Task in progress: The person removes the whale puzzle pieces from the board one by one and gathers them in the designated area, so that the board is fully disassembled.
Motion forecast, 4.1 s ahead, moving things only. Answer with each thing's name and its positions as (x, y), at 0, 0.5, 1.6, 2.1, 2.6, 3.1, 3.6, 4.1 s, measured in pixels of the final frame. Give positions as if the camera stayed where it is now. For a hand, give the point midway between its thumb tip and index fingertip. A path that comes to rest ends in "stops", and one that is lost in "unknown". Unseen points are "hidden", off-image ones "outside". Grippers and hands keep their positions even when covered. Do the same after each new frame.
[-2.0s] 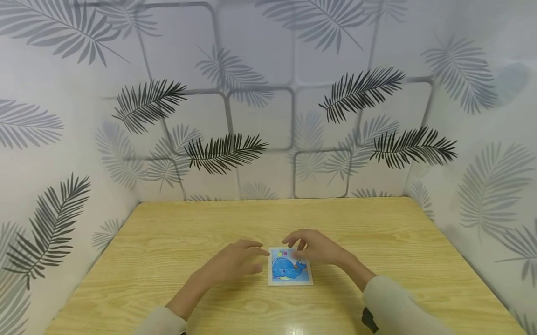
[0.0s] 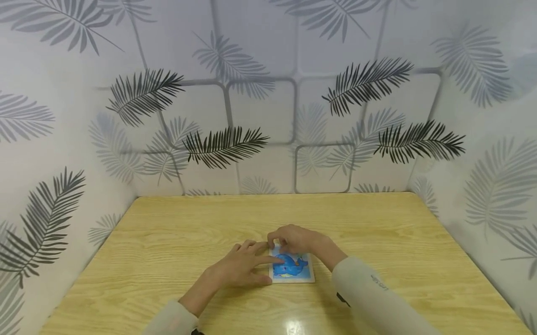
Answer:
light blue sky corner puzzle piece: (278, 249) (277, 249) (283, 247) (304, 243) (323, 244) (326, 246) stops
right hand: (276, 244) (277, 243) (284, 239) (306, 236) (322, 238) stops

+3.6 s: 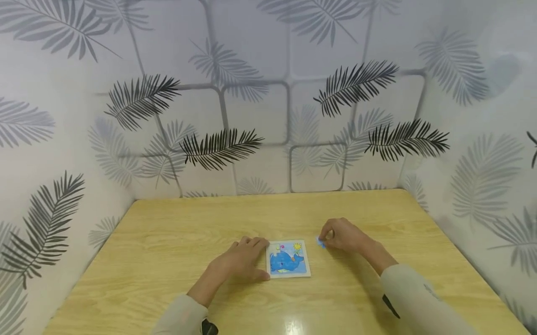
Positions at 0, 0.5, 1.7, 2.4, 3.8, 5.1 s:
light blue puzzle piece with pink spot: (285, 247) (285, 247) (285, 246) (287, 245) (338, 240) (338, 241)
right hand: (319, 237) (319, 236) (283, 242) (285, 240) (337, 234) (334, 236)

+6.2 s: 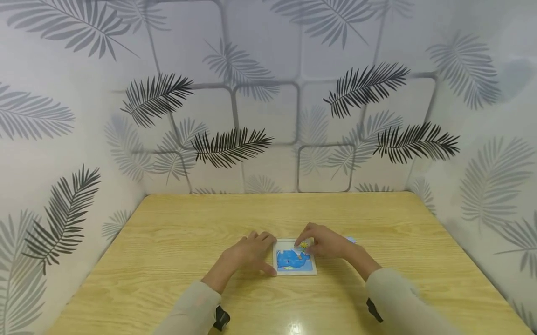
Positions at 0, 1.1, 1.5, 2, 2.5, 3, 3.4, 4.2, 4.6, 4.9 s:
corner puzzle piece with yellow sun: (304, 246) (312, 243) (332, 239) (358, 239) (368, 241) stops
right hand: (300, 242) (313, 236) (331, 232) (354, 232) (362, 234) (362, 236) (359, 230) (301, 237) (285, 246) (282, 249)

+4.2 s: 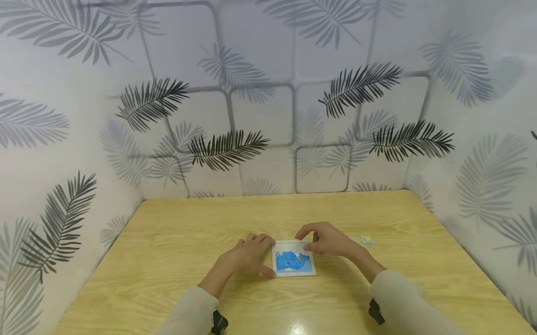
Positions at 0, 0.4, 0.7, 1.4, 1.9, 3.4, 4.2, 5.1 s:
blue whale head puzzle piece: (282, 257) (282, 257) (282, 256) (284, 255) (306, 252) (332, 256) hidden hidden
right hand: (299, 238) (284, 247) (281, 250) (280, 250) (304, 244) (328, 251) (299, 247) (292, 250)

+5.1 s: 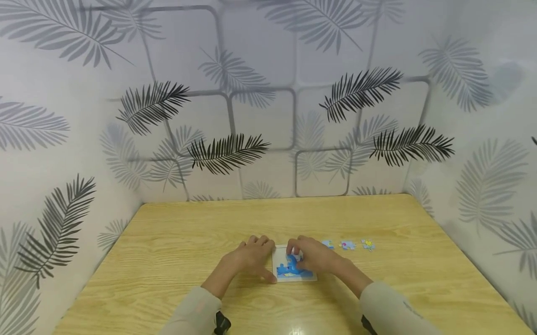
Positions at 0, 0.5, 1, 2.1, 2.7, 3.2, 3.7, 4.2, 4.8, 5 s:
blue whale body puzzle piece: (294, 260) (302, 256) (336, 254) (353, 261) stops
blue whale tail puzzle piece: (305, 262) (305, 262) (305, 262) (305, 262) (305, 262) (303, 261) (304, 260) (306, 257) (339, 254) (351, 256)
right hand: (292, 254) (302, 248) (337, 247) (348, 253) (317, 247) (301, 255) (300, 255) (304, 250) (337, 247) (346, 249)

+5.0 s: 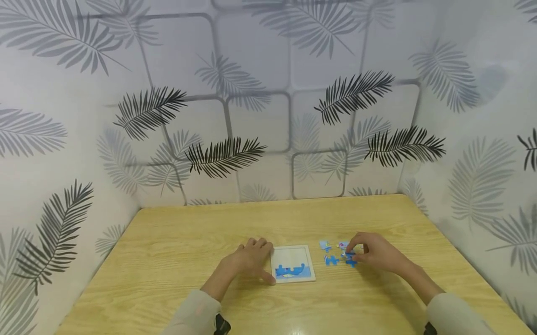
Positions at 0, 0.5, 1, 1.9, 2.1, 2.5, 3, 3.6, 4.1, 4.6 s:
blue whale tail puzzle piece: (348, 255) (368, 258) stops
blue whale chin corner puzzle piece: (281, 274) (281, 274) (281, 274) (281, 274) (281, 274) (281, 272) (281, 271) (282, 273) (311, 272) (334, 277)
right hand: (343, 249) (363, 252) (363, 253) (328, 243) (308, 250) (281, 263) (280, 265) (279, 268) (309, 265) (332, 270)

